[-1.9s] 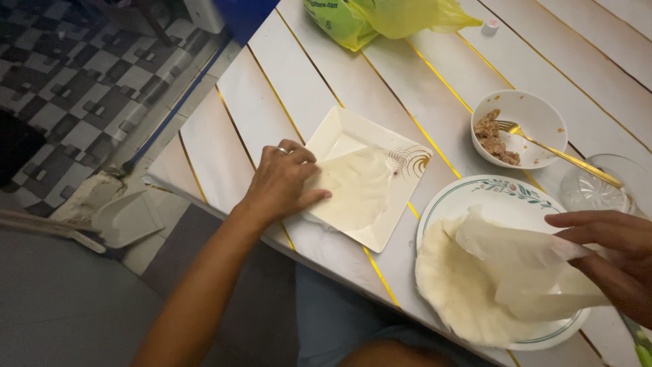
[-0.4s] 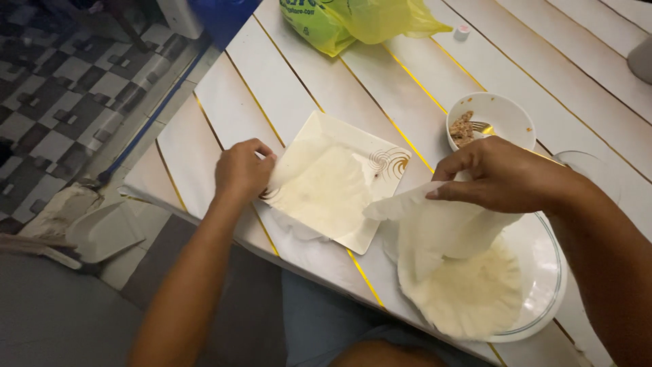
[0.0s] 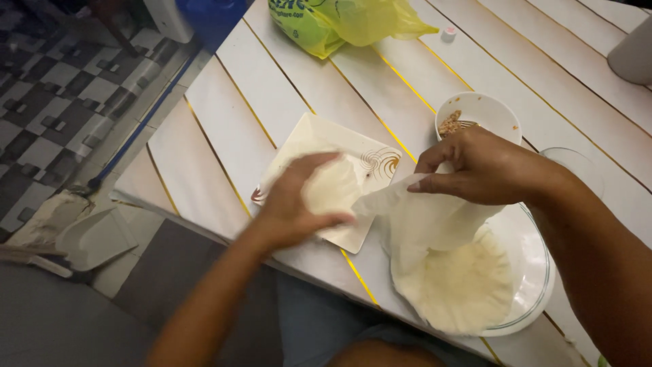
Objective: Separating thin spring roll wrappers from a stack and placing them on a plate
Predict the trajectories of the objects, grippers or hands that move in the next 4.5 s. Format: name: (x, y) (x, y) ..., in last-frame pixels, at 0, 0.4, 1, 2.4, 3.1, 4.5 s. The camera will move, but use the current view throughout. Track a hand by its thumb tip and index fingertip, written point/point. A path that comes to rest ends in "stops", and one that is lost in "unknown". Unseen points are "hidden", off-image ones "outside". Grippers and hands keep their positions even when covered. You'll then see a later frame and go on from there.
thin translucent spring roll wrapper: (450, 221) (457, 242) (445, 224) (347, 187) (324, 176) (334, 196)
thin translucent spring roll wrapper: (410, 219) (407, 243) (379, 231) (329, 274) (333, 272) (364, 158)
left hand: (350, 221)/(338, 156) (368, 236)/(371, 234) (341, 240)/(348, 226) (301, 260)/(311, 252) (281, 268)/(303, 259) (358, 121)/(356, 124)
right hand: (413, 185)/(420, 196) (411, 202)/(411, 200) (401, 196)/(399, 198) (346, 163)/(319, 137) (303, 138)/(306, 136) (387, 154)/(384, 118)

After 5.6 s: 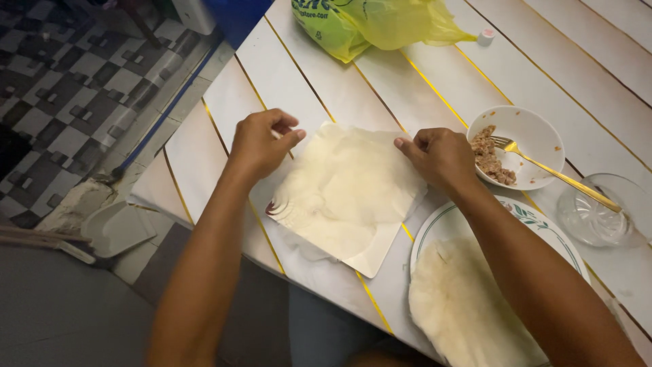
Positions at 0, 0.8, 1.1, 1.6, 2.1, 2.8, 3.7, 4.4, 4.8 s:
left hand: (300, 135)/(296, 124) (307, 172)/(305, 157) (322, 188)/(320, 172) (404, 331)/(405, 301) (443, 344)/(442, 332) (435, 343)/(415, 291) (412, 316)/(395, 272) (420, 320)/(406, 279) (424, 316)/(410, 276)
right hand: (403, 144)/(413, 157) (390, 176)/(388, 162) (398, 203)/(399, 184) (573, 274)/(588, 247) outside/(479, 340) (455, 359)/(456, 338) (442, 342)/(441, 326) (457, 338)/(463, 321) (449, 340)/(457, 323)

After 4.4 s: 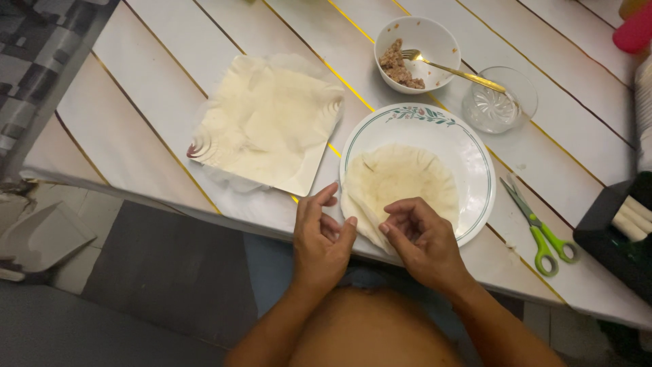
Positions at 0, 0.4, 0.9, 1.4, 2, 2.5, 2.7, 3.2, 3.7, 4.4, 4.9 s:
left hand: (351, 220)/(334, 186) (354, 215)/(339, 186) (357, 216)/(341, 182) (351, 217)/(339, 183) (357, 211)/(342, 180) (369, 200)/(374, 190) (370, 215)/(370, 210) (366, 245)/(371, 233) (366, 245)/(371, 223) (389, 239)/(387, 235) (388, 238)/(398, 245)
right hand: (385, 226)/(388, 211) (379, 231)/(384, 214) (372, 231)/(380, 205) (372, 217)/(375, 199) (380, 215)/(384, 198) (389, 209)/(393, 192) (395, 207)/(396, 187) (376, 226)/(379, 205) (385, 224)/(384, 219) (397, 226)/(400, 222) (408, 238)/(411, 242)

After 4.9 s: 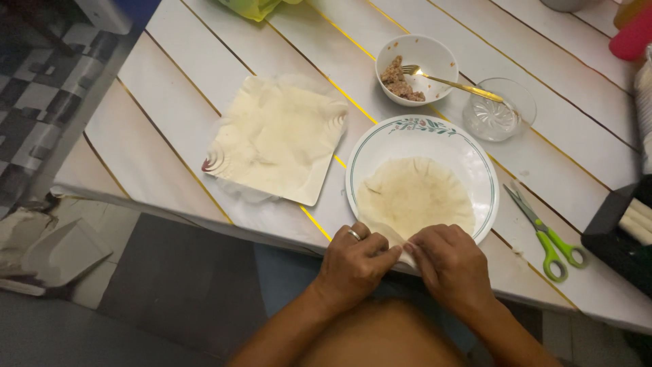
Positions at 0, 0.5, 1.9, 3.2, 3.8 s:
stack of round spring roll wrappers: (415, 208) (417, 208) (428, 202) (417, 209) (417, 210)
left hand: (392, 242)/(401, 249) (402, 249)/(408, 252) (418, 228)/(415, 228) (401, 247)/(397, 239) (389, 248)/(398, 246)
right hand: (412, 242)/(415, 247) (420, 243)/(424, 246) (437, 232)/(440, 237) (417, 237)/(423, 235) (406, 228)/(411, 230)

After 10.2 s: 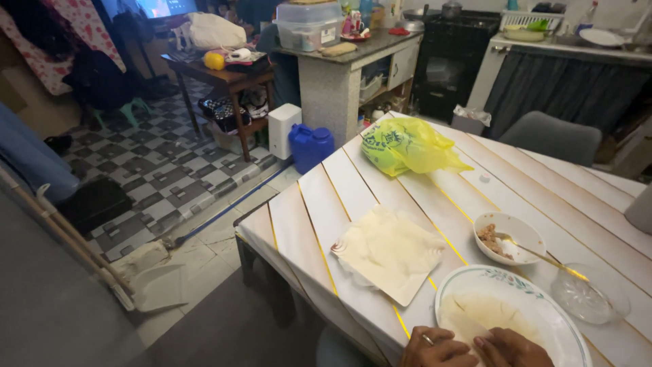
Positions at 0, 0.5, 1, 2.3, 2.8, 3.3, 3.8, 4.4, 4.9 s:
stack of round spring roll wrappers: (489, 331) (489, 344) (502, 338) (499, 337) (507, 339) (517, 358) outside stops
left hand: (469, 364)/(473, 358) outside outside/(485, 363) outside/(485, 362) outside/(498, 345) outside outside outside outside
right hand: (477, 342)/(481, 348) (474, 351)/(481, 359) (483, 339)/(488, 347) (493, 334)/(505, 352) (494, 355)/(499, 359) outside outside outside outside

